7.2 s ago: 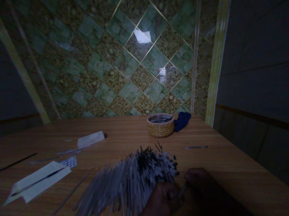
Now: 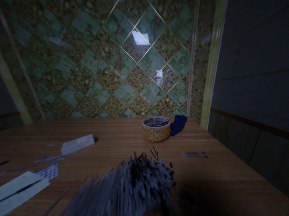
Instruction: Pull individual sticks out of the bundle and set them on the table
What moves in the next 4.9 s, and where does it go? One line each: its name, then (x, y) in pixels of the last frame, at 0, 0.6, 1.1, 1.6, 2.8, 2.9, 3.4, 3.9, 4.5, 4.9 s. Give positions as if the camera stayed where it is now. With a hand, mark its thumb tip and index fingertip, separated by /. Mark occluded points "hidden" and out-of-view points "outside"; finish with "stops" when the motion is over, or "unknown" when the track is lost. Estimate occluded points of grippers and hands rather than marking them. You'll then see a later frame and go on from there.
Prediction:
translucent stick sleeve: hidden hidden (153, 190) (157, 188) (166, 198) (165, 197) (162, 194) (159, 197) (168, 202) (163, 195)
right hand: (180, 202)/(181, 204) (182, 203)/(184, 204) (177, 213)/(180, 212) outside outside (172, 215)/outside (172, 214)/(166, 215) (175, 215)/outside (175, 214)/outside outside

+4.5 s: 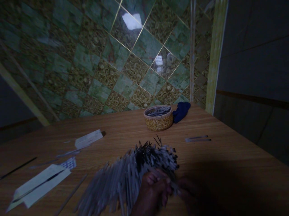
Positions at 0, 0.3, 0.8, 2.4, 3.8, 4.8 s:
translucent stick sleeve: (169, 182) (164, 177) (157, 175) hidden hidden hidden
thin black stick: hidden hidden hidden (156, 137) (172, 151) (174, 154)
left hand: (170, 178)/(168, 183) (160, 167)/(160, 170) (155, 165)/(158, 168) (152, 163)/(156, 170) unknown
right hand: (177, 191)/(175, 197) (175, 196)/(175, 196) (174, 190)/(174, 190) (162, 140)/(164, 141) (179, 138)/(179, 141) (171, 147)/(173, 148)

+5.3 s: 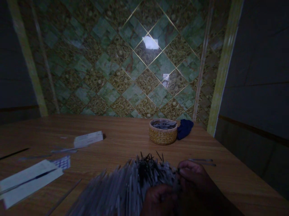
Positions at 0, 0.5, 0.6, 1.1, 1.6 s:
thin black stick: (177, 178) (176, 181) (177, 181) (176, 182) (179, 184)
left hand: (178, 195)/(178, 204) (178, 197)/(179, 204) (178, 196)/(178, 205) (178, 196)/(178, 206) (181, 197)/(177, 211)

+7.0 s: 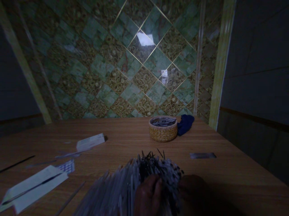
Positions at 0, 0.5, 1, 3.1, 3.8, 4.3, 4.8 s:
translucent stick sleeve: hidden hidden hidden hidden outside (137, 203) (143, 207)
left hand: (159, 180)/(163, 183) (159, 182)/(164, 186) (160, 184)/(166, 189) outside outside (145, 211)/(141, 204) (154, 214)/(149, 212)

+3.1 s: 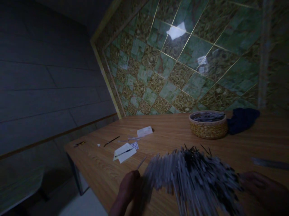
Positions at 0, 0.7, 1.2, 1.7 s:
translucent stick sleeve: hidden (146, 186) (187, 171) (191, 178)
left hand: (137, 180)/(139, 185) (146, 197)/(144, 202) (194, 178)/(190, 174) (203, 184)/(198, 182)
right hand: (251, 188)/(242, 182) (235, 178)/(236, 183) (215, 209)/(214, 208) (216, 208)/(217, 209)

